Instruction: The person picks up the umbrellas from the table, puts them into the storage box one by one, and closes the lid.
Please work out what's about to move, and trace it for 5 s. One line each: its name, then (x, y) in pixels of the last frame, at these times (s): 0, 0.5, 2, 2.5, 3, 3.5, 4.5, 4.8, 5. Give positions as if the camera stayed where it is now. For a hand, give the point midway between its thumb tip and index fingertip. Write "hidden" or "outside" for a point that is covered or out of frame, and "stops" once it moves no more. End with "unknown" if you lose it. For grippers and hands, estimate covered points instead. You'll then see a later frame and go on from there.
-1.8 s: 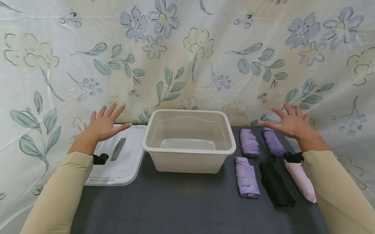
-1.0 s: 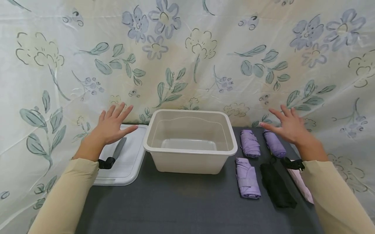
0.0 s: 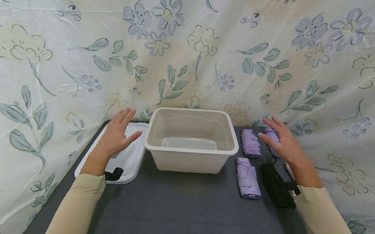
left hand: (139, 121) (143, 122) (151, 123) (152, 124) (152, 124) (153, 125) (152, 126) stops

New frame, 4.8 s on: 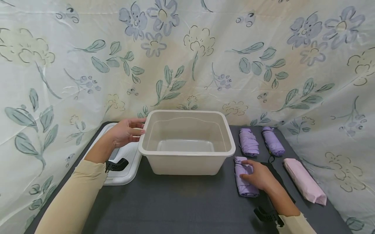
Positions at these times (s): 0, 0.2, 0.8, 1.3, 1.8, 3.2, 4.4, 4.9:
lilac folded umbrella: (246, 177) (246, 177) (244, 175) (243, 175) (248, 165) (224, 123) (187, 134) (180, 138)
right hand: (243, 170) (242, 170) (239, 169) (241, 170) (246, 158) (222, 115) (184, 126) (177, 131)

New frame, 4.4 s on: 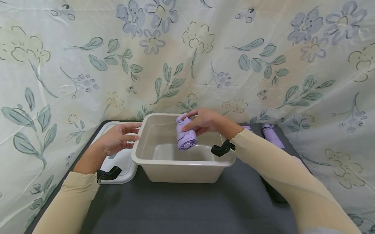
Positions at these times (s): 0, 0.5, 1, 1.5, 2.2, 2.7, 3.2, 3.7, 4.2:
lilac folded umbrella: (186, 133) (179, 137) (174, 144) (170, 148) (168, 150) (165, 152) (158, 153) stops
right hand: (182, 126) (175, 130) (169, 137) (166, 143) (163, 147) (160, 150) stops

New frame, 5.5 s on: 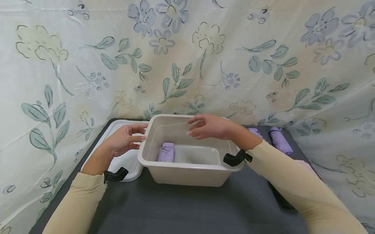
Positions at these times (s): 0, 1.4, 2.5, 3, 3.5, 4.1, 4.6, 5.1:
black folded umbrella: (280, 194) (280, 194) (282, 188) (280, 186) (278, 186) (276, 186) (270, 180) (265, 173)
right hand: (190, 129) (277, 170) (278, 177) (274, 176) (274, 176) (272, 176) (268, 172) (262, 164)

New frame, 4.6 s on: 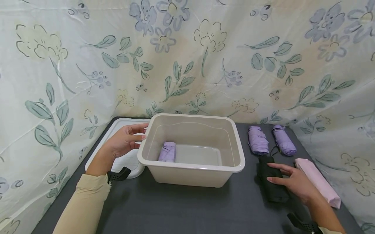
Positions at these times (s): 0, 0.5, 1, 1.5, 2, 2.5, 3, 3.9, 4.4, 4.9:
black folded umbrella: (273, 179) (267, 173) (265, 164) (261, 148) (238, 136) (217, 131) (198, 127) (181, 142) (178, 148) (173, 148)
right hand: (271, 172) (264, 164) (262, 155) (259, 139) (236, 127) (215, 121) (195, 119) (176, 137) (174, 144) (171, 144)

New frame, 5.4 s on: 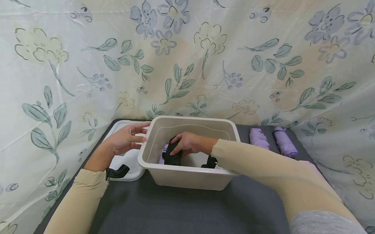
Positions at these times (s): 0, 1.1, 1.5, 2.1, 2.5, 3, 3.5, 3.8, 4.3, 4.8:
black folded umbrella: (173, 153) (181, 155) stops
right hand: (172, 150) (177, 147) (185, 138) (202, 131) (219, 128) (246, 129) (269, 142) (282, 149) (304, 156) (316, 166)

